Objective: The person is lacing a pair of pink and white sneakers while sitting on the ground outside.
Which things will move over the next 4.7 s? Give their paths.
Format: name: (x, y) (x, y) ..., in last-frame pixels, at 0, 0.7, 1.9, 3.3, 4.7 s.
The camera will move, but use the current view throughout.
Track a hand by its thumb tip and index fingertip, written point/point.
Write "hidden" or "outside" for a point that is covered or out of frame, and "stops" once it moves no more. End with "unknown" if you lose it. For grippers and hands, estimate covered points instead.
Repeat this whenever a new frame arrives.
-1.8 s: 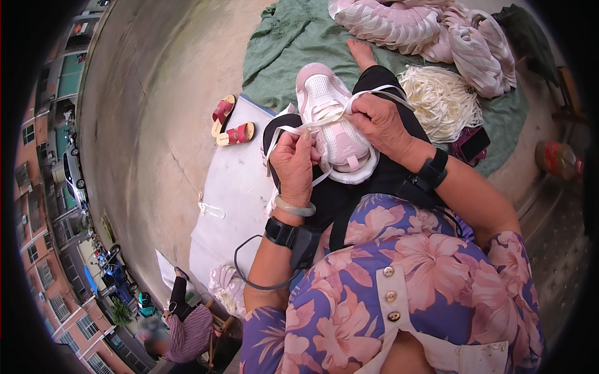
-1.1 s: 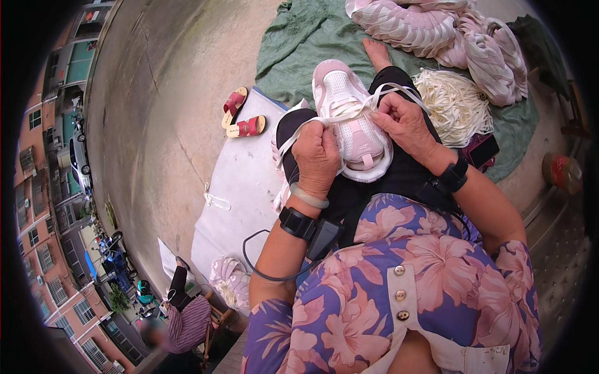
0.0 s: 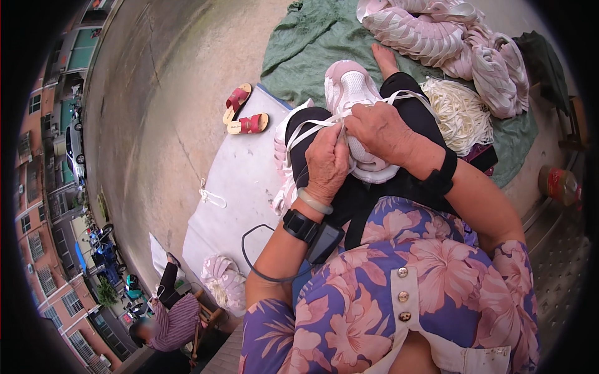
pink and white sneaker upper: (358, 110) (361, 107) (362, 122) stops
flat white shoelace: (341, 117) (360, 110) stops
left hand: (340, 140)/(341, 125) (423, 141)/(423, 130) (352, 143)/(351, 136) (336, 123)/(332, 110) (296, 114)/(300, 101)
right hand: (359, 130)/(356, 127) (467, 156)/(471, 148) (383, 140)/(378, 126) (417, 122)/(417, 118) (408, 134)/(403, 127)

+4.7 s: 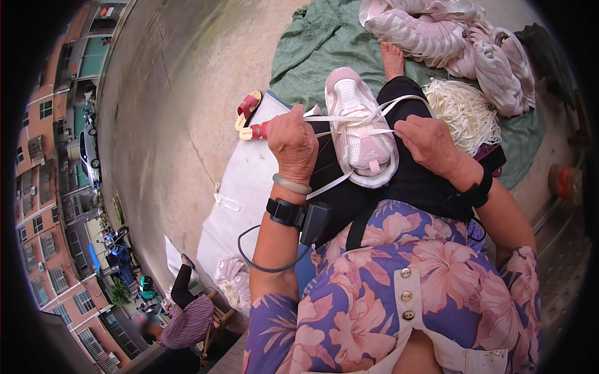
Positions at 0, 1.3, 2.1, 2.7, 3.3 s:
flat white shoelace: (358, 120) (357, 121) (370, 111) (363, 123) (362, 121)
left hand: (298, 122)/(300, 109) (340, 141)/(329, 133) (368, 127)/(368, 118) (286, 176)/(286, 176) (320, 152)/(316, 143)
right hand: (405, 136)/(400, 130) (407, 142)/(411, 141) (382, 138)/(376, 121) (391, 143)/(392, 105) (390, 114)/(387, 112)

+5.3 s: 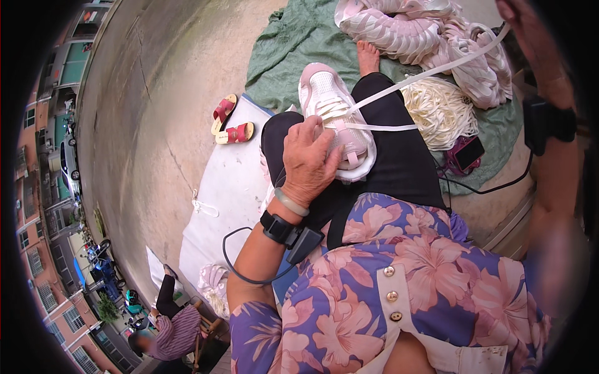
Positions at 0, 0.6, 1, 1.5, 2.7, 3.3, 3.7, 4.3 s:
left hand: (336, 149)/(332, 133) (330, 146)/(335, 129) (331, 137)/(332, 120) (331, 138)/(334, 125) (328, 135)/(332, 124) (325, 134)/(331, 122) (332, 131)/(329, 124) (268, 141)/(266, 145)
right hand: outside (363, 137)/(363, 134) (358, 119)/(359, 118) (362, 126)/(364, 123) (350, 128)/(351, 125) (360, 130)/(358, 121) (348, 125)/(349, 122) (384, 102)/(376, 93)

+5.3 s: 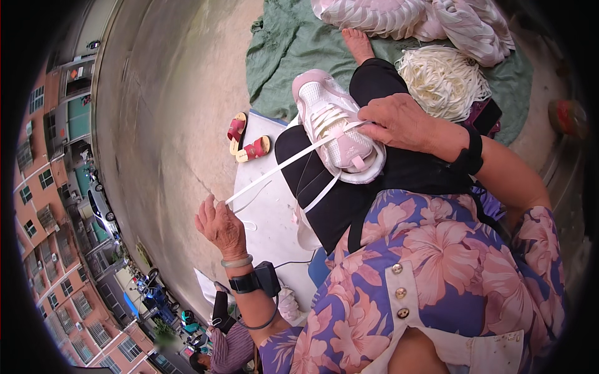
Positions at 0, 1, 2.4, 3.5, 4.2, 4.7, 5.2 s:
left hand: (227, 205)/(225, 202) (252, 227)/(250, 229) (324, 155)/(329, 151) (313, 151)/(316, 149) (317, 148)/(321, 149) (317, 144)/(322, 147) (324, 140)/(322, 142)
right hand: (367, 127)/(371, 121) (357, 142)/(345, 125) (390, 124)/(388, 130) (370, 114)/(371, 114) (358, 111)/(360, 110) (363, 122)/(366, 118) (366, 118)/(372, 117)

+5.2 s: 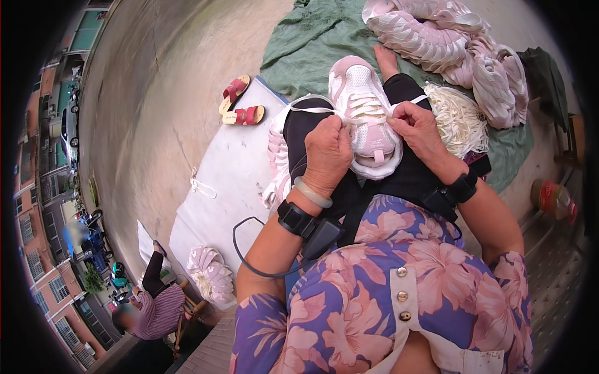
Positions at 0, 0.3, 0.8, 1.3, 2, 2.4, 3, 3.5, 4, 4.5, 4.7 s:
pink and white sneaker upper: (366, 118) (372, 116) (356, 102) (371, 84) (368, 114) (367, 105) (364, 106) (368, 110) (365, 119) (373, 120) (373, 121)
flat white shoelace: (366, 110) (375, 107) (361, 104) (375, 88) (376, 113) (377, 109) (377, 111) (375, 114) (359, 114) (374, 117) (373, 119)
left hand: (346, 125)/(343, 126) (362, 125)/(353, 125) (375, 138)/(366, 126) (405, 129)/(400, 119) (371, 139)/(367, 125) (382, 129)/(378, 124) (376, 128)/(376, 121) (369, 145)/(370, 139) (232, 181)/(233, 184) (171, 191)/(184, 191) (188, 159)/(209, 176)
right hand: (389, 122)/(394, 123) (407, 117)/(415, 115) (384, 129)/(380, 119) (408, 122)/(402, 113) (434, 144)/(444, 143) (389, 141)/(396, 115) (390, 138)/(385, 121) (393, 140)/(389, 123) (391, 140)/(387, 120) (420, 154)/(421, 149) (439, 159)/(441, 153)

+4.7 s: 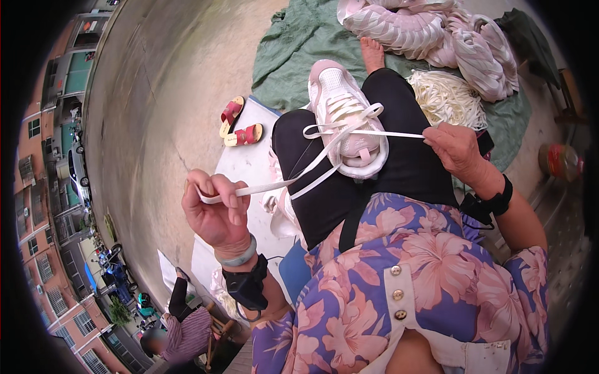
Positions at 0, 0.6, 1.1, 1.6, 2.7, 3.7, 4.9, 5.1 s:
left hand: (186, 184)/(206, 196) (318, 141)/(312, 131) (307, 128)/(306, 123) (313, 127)/(313, 142) (251, 206)/(247, 199) (300, 167)/(309, 178) (320, 143)/(322, 144) (325, 145)/(324, 142)
right hand: (430, 144)/(430, 137) (436, 156)/(436, 143) (439, 151)/(437, 140) (447, 148)/(442, 139) (478, 116)/(476, 109) (411, 134)/(413, 140) (383, 118)/(383, 122) (379, 128)/(381, 124)

